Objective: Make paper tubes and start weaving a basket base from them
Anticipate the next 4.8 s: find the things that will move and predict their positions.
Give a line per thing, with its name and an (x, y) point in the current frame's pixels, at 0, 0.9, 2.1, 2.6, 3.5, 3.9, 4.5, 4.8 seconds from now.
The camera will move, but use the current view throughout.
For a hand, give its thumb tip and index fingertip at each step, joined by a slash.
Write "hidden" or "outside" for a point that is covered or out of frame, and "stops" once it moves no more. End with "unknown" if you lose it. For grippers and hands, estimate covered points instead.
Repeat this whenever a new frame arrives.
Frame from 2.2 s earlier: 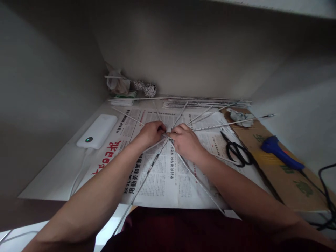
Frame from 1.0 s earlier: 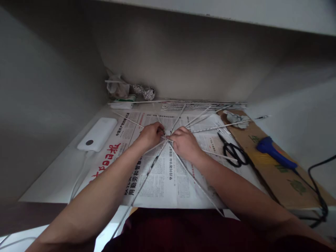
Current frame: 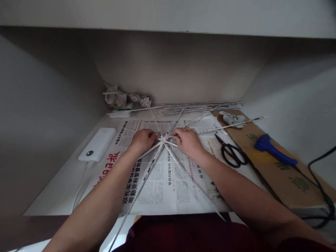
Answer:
star-shaped paper tube basket base: (163, 140) (166, 139) (174, 132) (170, 130) (167, 134) (166, 133) (162, 131) (161, 129)
left hand: (159, 134)/(157, 139) (168, 138)/(166, 138) (178, 132)/(175, 129) (176, 132)/(171, 126) (168, 136)/(167, 130) (167, 133)/(167, 130) (165, 131)/(163, 127) (162, 128)/(159, 125)
right hand: (175, 137)/(174, 137) (175, 134)/(175, 136) (183, 125)/(181, 128) (178, 124)/(178, 122) (172, 133)/(170, 135) (173, 136)/(167, 135) (172, 137)/(163, 132) (166, 134)/(163, 133)

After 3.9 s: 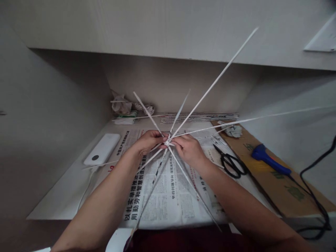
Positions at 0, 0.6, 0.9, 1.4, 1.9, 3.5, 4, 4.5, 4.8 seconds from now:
star-shaped paper tube basket base: (169, 141) (166, 138) (164, 136) (164, 137) (165, 138) (164, 128) (167, 147) (170, 153) (169, 152)
left hand: (170, 140)/(170, 137) (168, 138)/(166, 135) (166, 136)/(163, 133) (166, 136)/(163, 133) (166, 137)/(163, 134) (169, 124)/(162, 123) (168, 142)/(166, 143) (172, 149)/(166, 148) (172, 148)/(168, 146)
right hand: (175, 143)/(170, 142) (174, 144)/(166, 140) (169, 141)/(165, 140) (172, 141)/(166, 141) (172, 139)/(170, 129) (160, 143)/(161, 145) (169, 147)/(169, 146) (168, 150)/(170, 148) (168, 148)/(174, 147)

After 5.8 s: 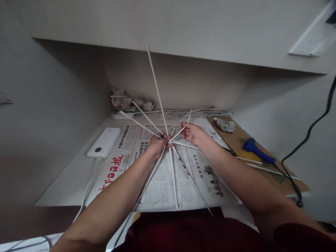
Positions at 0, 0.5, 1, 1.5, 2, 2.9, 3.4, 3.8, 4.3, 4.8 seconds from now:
star-shaped paper tube basket base: (170, 141) (170, 141) (170, 142) (162, 138) (161, 137) (162, 138) (162, 139) (166, 140) (170, 143) (171, 145)
left hand: (173, 137)/(169, 136) (173, 138)/(170, 136) (174, 139)/(170, 137) (166, 135)/(164, 132) (165, 135)/(162, 132) (166, 137)/(163, 134) (167, 136)/(163, 135) (170, 140)/(166, 138) (175, 142)/(171, 140) (176, 143)/(174, 142)
right hand: (182, 123)/(181, 125) (179, 141)/(180, 143) (186, 134)/(184, 134) (183, 127)/(177, 127) (181, 139)/(180, 136) (168, 137)/(164, 136) (167, 137)/(166, 137) (169, 137)/(170, 137) (175, 139)/(178, 141) (177, 134)/(178, 135)

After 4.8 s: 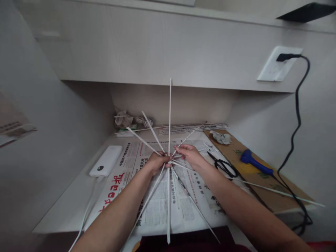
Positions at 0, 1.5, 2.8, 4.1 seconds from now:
left hand: (175, 158)/(172, 157) (177, 155)/(175, 158) (169, 150)/(165, 152) (169, 152)/(166, 150)
right hand: (175, 149)/(176, 150) (172, 151)/(173, 152) (171, 157)/(169, 158) (173, 153)/(171, 153)

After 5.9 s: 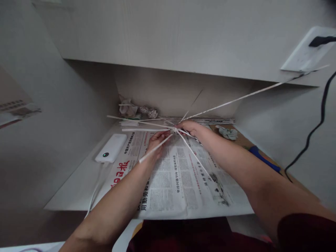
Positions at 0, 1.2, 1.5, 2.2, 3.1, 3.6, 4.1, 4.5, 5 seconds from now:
star-shaped paper tube basket base: (175, 130) (175, 148) (177, 150) (176, 148) stops
left hand: (166, 135)/(166, 131) (175, 142)/(172, 144) (180, 147)/(174, 146) (178, 147)/(174, 143) (178, 147)/(175, 145) (179, 148)/(176, 145) (180, 149)/(178, 146) (177, 148)/(175, 145) (175, 147)/(173, 144)

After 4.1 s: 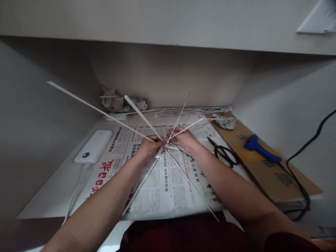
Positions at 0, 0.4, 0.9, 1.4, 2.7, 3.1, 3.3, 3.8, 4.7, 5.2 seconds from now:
star-shaped paper tube basket base: (165, 145) (164, 144) (164, 143) (162, 143) (162, 142) (164, 142) (163, 141) (161, 141) (159, 142) (157, 137)
left hand: (168, 144)/(168, 140) (167, 142)/(164, 140) (163, 142)/(161, 139) (163, 142)/(160, 136) (164, 135)/(158, 137) (167, 139)/(163, 138) (166, 139)/(162, 137) (163, 138)/(159, 136) (163, 140)/(161, 137) (157, 134)/(156, 130)
right hand: (169, 131)/(171, 132) (167, 138)/(171, 138) (165, 139)/(166, 140) (165, 140)/(164, 140) (166, 141)/(166, 140) (167, 141)/(168, 140) (167, 136)/(168, 137) (167, 142)/(173, 144) (177, 129)/(175, 126) (161, 135)/(161, 138)

